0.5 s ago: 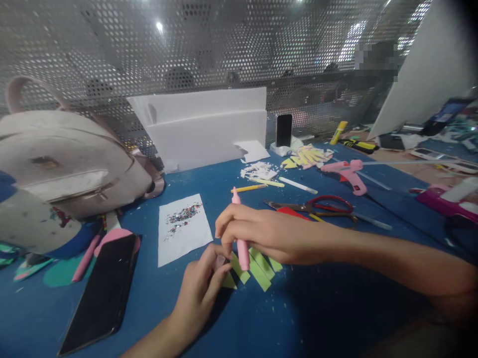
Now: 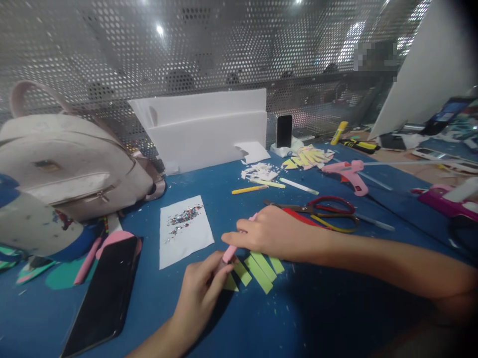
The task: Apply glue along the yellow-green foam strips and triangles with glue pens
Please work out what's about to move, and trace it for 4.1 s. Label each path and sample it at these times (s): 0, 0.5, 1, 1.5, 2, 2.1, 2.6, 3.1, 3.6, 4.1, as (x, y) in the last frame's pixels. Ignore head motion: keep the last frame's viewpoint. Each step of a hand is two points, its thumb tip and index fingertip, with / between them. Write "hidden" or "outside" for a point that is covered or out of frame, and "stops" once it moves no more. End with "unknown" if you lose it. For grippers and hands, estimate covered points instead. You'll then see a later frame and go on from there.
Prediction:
pink glue pen: (239, 239) (239, 241) (242, 251) (245, 266) (247, 271) (249, 269) (330, 257) (300, 244) (302, 250) (291, 244)
clear pen cap: (220, 266) (223, 267) (225, 267) hidden hidden hidden (354, 285) (313, 269) (313, 272) (303, 264)
notched yellow-green foam piece: (277, 266) (277, 266) (277, 266) (277, 266) (277, 266) (277, 266) (277, 266) (277, 266) (283, 249) (273, 250)
yellow-green foam strip: (266, 266) (266, 266) (266, 266) (266, 266) (266, 266) (266, 266) (266, 266) (266, 266) (266, 266) (270, 252)
left hand: (233, 274)/(231, 261) (233, 271)/(229, 256) (236, 275)/(232, 257) (240, 288)/(237, 267) (242, 289)/(239, 265) (244, 288)/(240, 264) (247, 290)/(241, 269) (307, 355)/(307, 342) (227, 308)/(233, 284) (225, 280)/(226, 259)
right hand: (246, 233)/(232, 239) (243, 231)/(244, 240) (249, 243)/(255, 251) (259, 254)/(263, 267) (258, 261)/(263, 269) (258, 257)/(264, 264) (297, 244)/(296, 247) (281, 266)/(272, 239) (285, 278)/(269, 239) (278, 268)/(265, 240)

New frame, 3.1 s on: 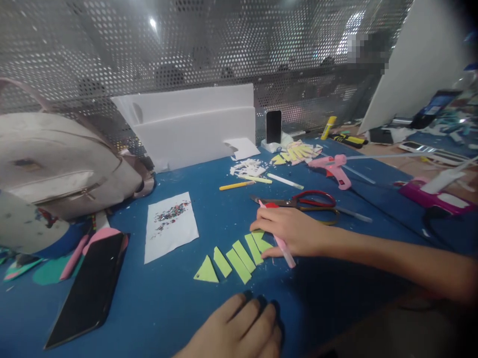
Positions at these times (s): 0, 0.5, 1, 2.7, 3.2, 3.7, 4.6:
pink glue pen: (278, 237) (280, 243) (272, 238) (262, 262) stops
yellow-green foam triangle: (206, 271) (207, 269) (209, 267) hidden hidden hidden (218, 265)
notched yellow-green foam piece: (261, 242) (262, 244) (254, 245) (253, 224) stops
yellow-green foam strip: (253, 249) (253, 249) (246, 250) (249, 231) stops
left hand: (275, 338)/(277, 327) (204, 298)/(211, 276) (206, 272)/(207, 253) unknown
right hand: (261, 258)/(254, 233) (263, 269)/(251, 233) (258, 260)/(248, 234) (237, 271)/(249, 270) (238, 271)/(247, 272) (239, 268)/(247, 269) (241, 267)/(250, 269)

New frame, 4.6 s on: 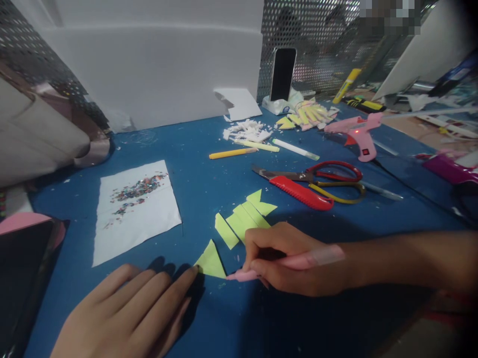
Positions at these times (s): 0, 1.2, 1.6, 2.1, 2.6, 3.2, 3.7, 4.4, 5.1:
pink glue pen: (286, 265) (284, 262) (282, 262) (284, 264) (284, 265) (285, 268) (286, 270) (280, 290) (292, 304)
clear pen cap: (326, 256) (324, 253) (322, 256) (324, 260) (325, 260) (327, 260) (327, 262) (351, 323) (384, 354)
right hand: (249, 273)/(265, 274) (248, 267)/(262, 272) (248, 268)/(261, 271) (246, 275)/(261, 274) (249, 281)/(265, 278) (247, 283)/(264, 280) (246, 288)/(263, 280) (254, 332)/(246, 300) outside/(257, 321)

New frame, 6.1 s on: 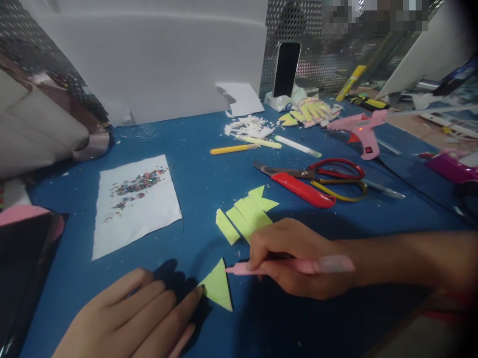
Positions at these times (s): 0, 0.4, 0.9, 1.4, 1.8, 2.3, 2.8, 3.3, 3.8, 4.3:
pink glue pen: (290, 266) (296, 284) (305, 309) (310, 320) (313, 322) (291, 273) (300, 299) (297, 292) (308, 319) (298, 289)
clear pen cap: (337, 264) (346, 278) (361, 312) (367, 319) (371, 320) (341, 281) (354, 303) (351, 298) (366, 317) (353, 295)
right hand: (258, 269)/(264, 277) (266, 296)/(277, 300) (275, 332)/(271, 326) (280, 341)/(271, 335) (280, 342)/(273, 335) (260, 277)/(255, 283) (268, 302)/(263, 305) (266, 307)/(259, 304) (281, 347)/(265, 329) (272, 303)/(259, 301)

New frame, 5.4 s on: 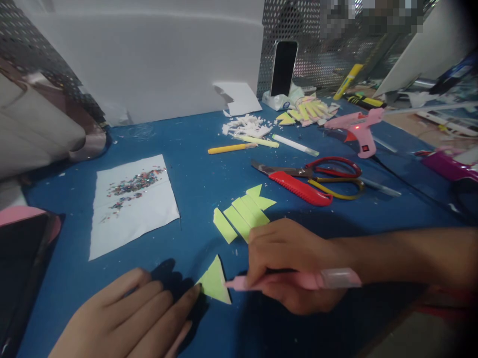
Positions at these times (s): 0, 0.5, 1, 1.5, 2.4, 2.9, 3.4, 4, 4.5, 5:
pink glue pen: (293, 281) (301, 293) (279, 267) (280, 267) (284, 270) (288, 275) stops
clear pen cap: (341, 278) (354, 292) (327, 280) (329, 280) (333, 278) (337, 284) (338, 284) (345, 284) (337, 285) (338, 285)
right hand: (260, 299)/(255, 296) (268, 309)/(259, 307) (250, 280)/(243, 269) (250, 280)/(246, 273) (252, 285)/(247, 277) (254, 283)/(254, 283) (255, 281)/(258, 285) (258, 278)/(260, 289) (259, 273)/(258, 286) (258, 274)/(255, 285)

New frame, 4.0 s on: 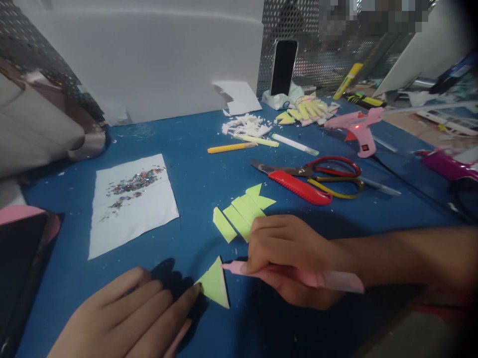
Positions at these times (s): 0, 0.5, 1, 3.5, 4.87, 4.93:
pink glue pen: (291, 274) (288, 273) (288, 275) (291, 293) (298, 298) (292, 289)
clear pen cap: (344, 282) (337, 283) (338, 284) (345, 305) (356, 312) (346, 303)
right hand: (257, 277)/(260, 287) (258, 272)/(258, 284) (258, 272)/(255, 283) (265, 292)/(257, 307) (267, 295)/(253, 309) (262, 284)/(249, 295)

